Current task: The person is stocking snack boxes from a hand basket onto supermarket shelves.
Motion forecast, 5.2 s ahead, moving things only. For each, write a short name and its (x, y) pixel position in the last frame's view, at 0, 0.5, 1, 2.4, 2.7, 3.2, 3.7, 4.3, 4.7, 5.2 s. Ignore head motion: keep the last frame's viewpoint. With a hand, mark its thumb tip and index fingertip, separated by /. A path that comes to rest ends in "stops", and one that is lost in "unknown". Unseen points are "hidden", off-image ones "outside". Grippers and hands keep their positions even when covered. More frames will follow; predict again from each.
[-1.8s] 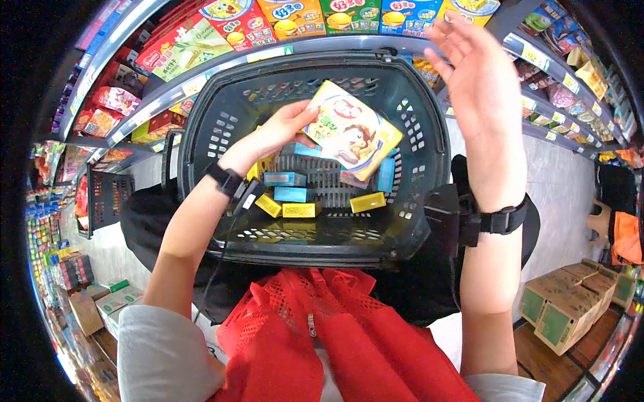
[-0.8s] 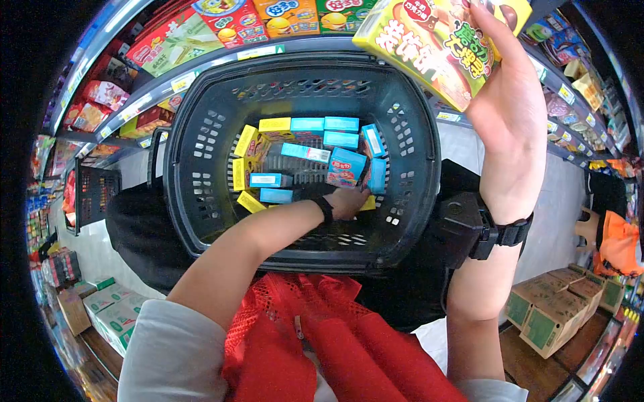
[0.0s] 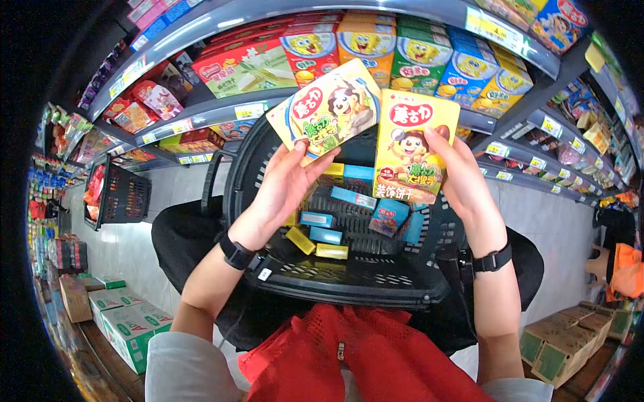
yellow mushroom biscuit box: (415, 146) (402, 147) (401, 146) (401, 187) (356, 212) (349, 183) outside outside hidden hidden
yellow mushroom biscuit box: (324, 111) (279, 84) (296, 125) (305, 205) (302, 220) (347, 119) hidden hidden hidden hidden
left hand: (301, 141)/(317, 130) (288, 138)/(292, 111) (250, 116)/(263, 107) (313, 181)/(297, 159) (330, 180)/(329, 161) (352, 193)/(338, 156) unknown
right hand: (430, 128)/(415, 127) (422, 122)/(405, 126) (424, 127)/(416, 125) (430, 131)/(394, 136) (364, 163)/(337, 181) (368, 167)/(385, 128) (484, 125)/(466, 74) (534, 117)/(509, 78) (499, 112)/(491, 78) (498, 112)/(488, 80)

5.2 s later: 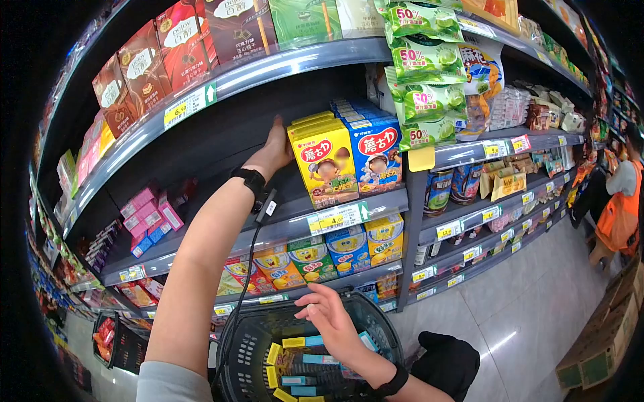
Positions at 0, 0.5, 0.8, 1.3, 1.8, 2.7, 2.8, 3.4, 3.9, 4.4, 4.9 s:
yellow mushroom biscuit box: (293, 343) (293, 343) (293, 343) (293, 343) (287, 345) (211, 314) (206, 309) (208, 311) (229, 323) (226, 338) (222, 189)
yellow mushroom biscuit box: (275, 354) (275, 354) (275, 354) (275, 354) (275, 354) (275, 354) (277, 360) (285, 313) (291, 304) (224, 307) (198, 165)
left hand: (280, 117)/(306, 125) (292, 120)/(316, 124) (297, 129)/(307, 139) (260, 318)/(264, 313) (221, 317)/(221, 313) (191, 304)/(209, 301) (185, 302)/(201, 298) (191, 303)/(207, 299) (211, 313)/(228, 311) (235, 343)/(220, 317) (213, 188)/(199, 175)
right hand: (310, 309)/(310, 286) (314, 305)/(310, 287) (314, 306)/(309, 290) (309, 311)/(314, 303) (295, 351)/(293, 337) (274, 355)/(266, 350) (276, 356)/(268, 352) (283, 295)/(280, 291) (286, 284)/(274, 286) (225, 318)/(233, 293) (324, 281)/(316, 271)

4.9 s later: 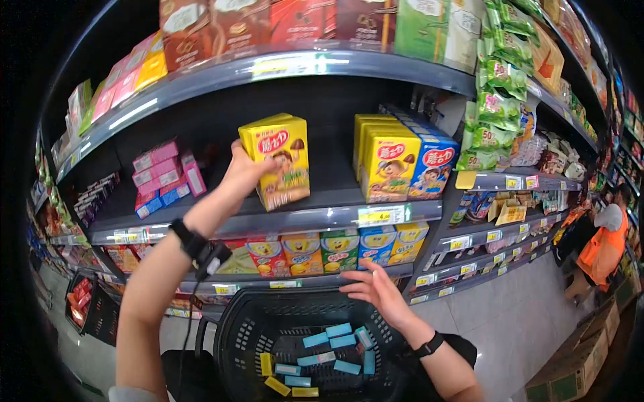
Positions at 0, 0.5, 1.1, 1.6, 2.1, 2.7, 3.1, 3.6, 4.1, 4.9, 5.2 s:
yellow mushroom biscuit box: (283, 163) (341, 134) (376, 112) (376, 112) (381, 114) hidden hidden hidden hidden hidden hidden
yellow mushroom biscuit box: (258, 131) (326, 111) (366, 108) (367, 107) (372, 109) hidden hidden hidden hidden hidden hidden
row of yellow biscuit boxes: (389, 165) (389, 165) (389, 165) (389, 165) (389, 165) (392, 165) (388, 161) (383, 151) (377, 142) (372, 137) (373, 136)
left hand: (279, 159)/(256, 142) (338, 147)/(321, 128) (360, 140)/(365, 136) (351, 110)/(372, 124) (350, 109)/(371, 127) (391, 173)/(402, 130) (387, 166)/(398, 128) (379, 157)/(390, 123) (370, 145)/(379, 116) (378, 134)/(373, 107) (350, 92)/(342, 98)

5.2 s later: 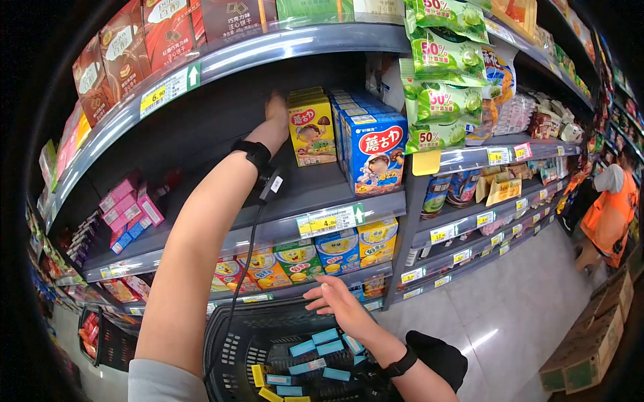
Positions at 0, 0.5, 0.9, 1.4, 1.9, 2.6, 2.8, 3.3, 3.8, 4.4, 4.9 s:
yellow mushroom biscuit box: (297, 399) (297, 399) (297, 399) (297, 399) (297, 399) (294, 387) (283, 390) (197, 330) (170, 327) (186, 318) (226, 344)
yellow mushroom biscuit box: (259, 376) (259, 376) (259, 376) (259, 376) (259, 376) (259, 376) (259, 376) (259, 376) (262, 367) (271, 339) (249, 347)
left hand: (282, 86)/(281, 93) (273, 99)/(299, 107) (273, 93)/(300, 105) (204, 320)/(227, 297) (196, 338)/(196, 328) (224, 338)/(222, 328) (227, 348)/(226, 335) (206, 325)/(198, 308) (158, 302)/(172, 297) (194, 305)/(204, 301) (223, 323)/(243, 327)
right hand: (325, 288)/(316, 280) (329, 283)/(317, 279) (335, 279)/(321, 277) (325, 281)/(318, 281) (301, 390)/(298, 378) (308, 388)/(306, 375) (294, 391)/(298, 386) (240, 300)/(229, 299) (265, 381)/(263, 369) (272, 326)/(274, 316) (267, 374)/(248, 367)

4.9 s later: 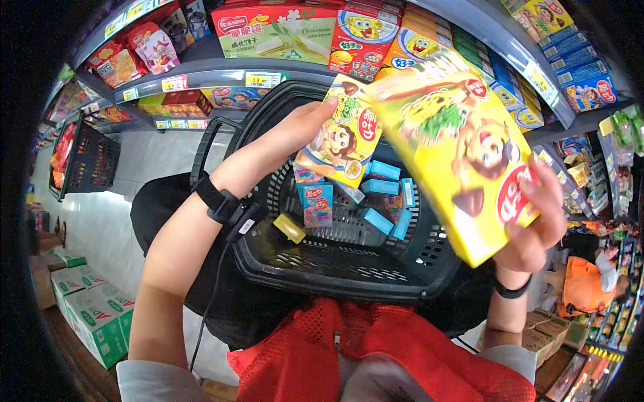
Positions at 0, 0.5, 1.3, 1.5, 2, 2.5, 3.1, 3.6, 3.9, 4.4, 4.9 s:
yellow mushroom biscuit box: (342, 131) (349, 130) (324, 132) (315, 161) (345, 166) (279, 104) (251, 85) (286, 85) (331, 132) hidden hidden
yellow mushroom biscuit box: (463, 156) (382, 175) (425, 190) (395, 189) (372, 212) (287, 93) (248, 63) (280, 76) (329, 129) (322, 199) (345, 201)
yellow mushroom biscuit box: (290, 228) (290, 228) (290, 228) (290, 228) (290, 228) (290, 228) (302, 177) (419, 141) (459, 197) (376, 132) (374, 120)
left hand: (335, 98)/(348, 116) (351, 143)/(357, 141) (320, 113)/(360, 129) (334, 143)/(363, 150) (346, 178)/(355, 158) (281, 57)/(286, 50) (212, 23)/(243, 11) (261, 54)/(283, 54) (327, 103)/(330, 102) (324, 130)/(324, 119) (312, 112)/(350, 120)
right hand: (484, 212)/(502, 195) (414, 164)/(414, 134) (494, 201)/(483, 149) (440, 183)/(441, 147) (407, 162)/(387, 158) (297, 143)/(294, 143) (326, 173)/(323, 150) (459, 142)/(454, 111) (497, 141)/(479, 95) (370, 67)/(389, 56) (371, 48)/(376, 50)

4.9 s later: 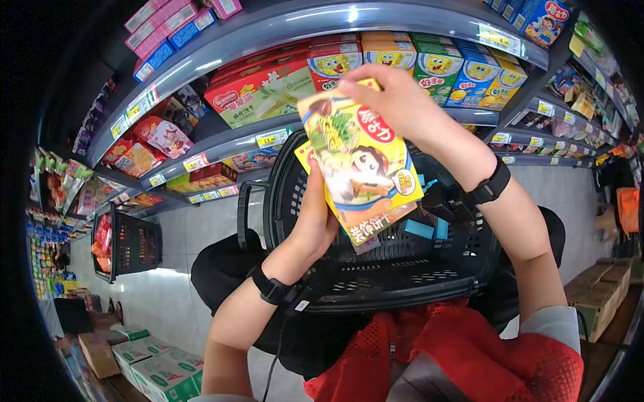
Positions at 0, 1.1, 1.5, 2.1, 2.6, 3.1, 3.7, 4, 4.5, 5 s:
yellow mushroom biscuit box: hidden hidden hidden (315, 159) outside outside outside hidden outside outside
yellow mushroom biscuit box: (370, 221) (309, 160) (322, 181) (322, 181) (418, 6) outside outside outside outside outside
yellow mushroom biscuit box: (360, 151) (368, 150) (361, 177) (361, 187) (437, 72) outside outside outside outside outside
left hand: (316, 158)/(351, 153) (287, 140)/(293, 134) (320, 152)/(346, 145) (310, 158)/(335, 150) (530, 97)/outside outside unknown
right hand: (337, 92)/(345, 88) (403, 152)/(379, 104) (380, 172)/(338, 172) (374, 161)/(355, 160) (567, 150)/(548, 38) (533, 96)/(533, 65) (516, 96)/(516, 69) (516, 96)/(506, 72) (508, 99)/(499, 73) (500, 109)/(491, 90)

